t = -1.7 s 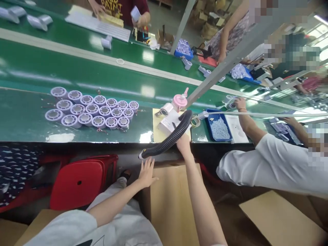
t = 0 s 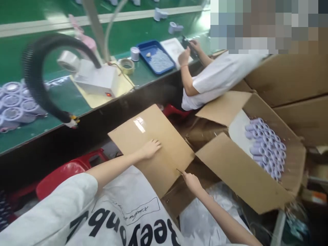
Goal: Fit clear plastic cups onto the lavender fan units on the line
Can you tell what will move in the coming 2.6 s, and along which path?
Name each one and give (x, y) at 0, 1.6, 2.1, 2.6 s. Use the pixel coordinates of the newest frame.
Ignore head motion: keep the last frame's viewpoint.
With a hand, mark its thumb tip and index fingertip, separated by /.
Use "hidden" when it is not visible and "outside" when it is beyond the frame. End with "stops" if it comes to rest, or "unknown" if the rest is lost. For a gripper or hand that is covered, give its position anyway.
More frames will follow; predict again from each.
cardboard box of clear cups: (151, 147) (159, 158) (154, 148) (152, 146)
small knife with pale handle: (181, 173) hidden (147, 120) (137, 116)
left hand: (156, 152)/(161, 149) (169, 192)/(160, 187) (172, 135)/(171, 134) (168, 138)/(169, 139)

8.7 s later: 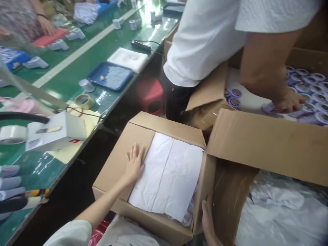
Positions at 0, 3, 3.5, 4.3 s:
bunch of clear plastic bags: hidden (166, 167) (169, 165) (175, 161)
left hand: (145, 162)/(144, 146) (163, 163)/(166, 165) (167, 150)/(168, 154) (173, 147)/(176, 150)
right hand: (203, 196)/(204, 190) (205, 195)/(204, 186) (175, 163)/(175, 166) (182, 169)/(182, 170)

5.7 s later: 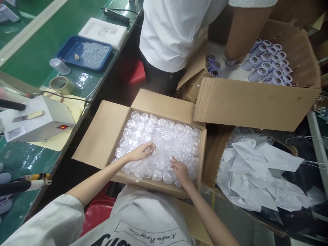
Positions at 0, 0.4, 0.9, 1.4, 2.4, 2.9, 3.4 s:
bunch of clear plastic bags: hidden (184, 168) (185, 171) (202, 174) (196, 179) (205, 188) (206, 193)
bunch of clear plastic bags: (143, 163) (140, 168) (148, 159) (141, 165) (155, 157) (151, 162) (150, 171)
left hand: (151, 152)/(154, 153) (150, 160)/(154, 156) (145, 146)/(151, 144) (157, 159)/(159, 157) (164, 144)/(161, 145) (152, 152)/(157, 153) (157, 165)/(164, 165)
right hand: (171, 164)/(169, 162) (175, 153)/(176, 156) (186, 152)/(186, 154) (196, 151)/(194, 152) (183, 161)/(183, 163) (192, 162)/(192, 163) (195, 162)/(195, 163)

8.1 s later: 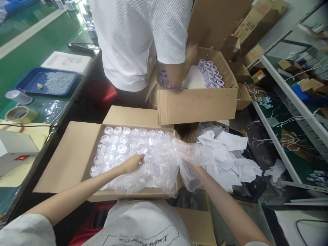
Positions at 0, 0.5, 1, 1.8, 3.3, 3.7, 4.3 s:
bunch of clear plastic bags: hidden hidden (178, 194) (180, 185) hidden hidden (205, 164)
bunch of clear plastic bags: (134, 178) (131, 178) (126, 182) (125, 177) (159, 190) (151, 179) (136, 160)
left hand: (143, 163)/(142, 165) (142, 166)/(140, 163) (136, 166)/(136, 163) (130, 157)/(126, 163) (162, 180)/(168, 180) unknown

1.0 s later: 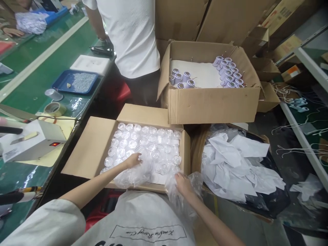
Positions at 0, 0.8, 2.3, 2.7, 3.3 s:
bunch of clear plastic bags: (183, 193) (186, 185) hidden hidden (214, 166)
bunch of clear plastic bags: (134, 174) (134, 169) (164, 186) (157, 175) (145, 155)
left hand: (144, 161)/(144, 157) (139, 151)/(135, 157) (168, 177)/(174, 178) unknown
right hand: (172, 178)/(174, 180) (173, 173)/(173, 169) unknown

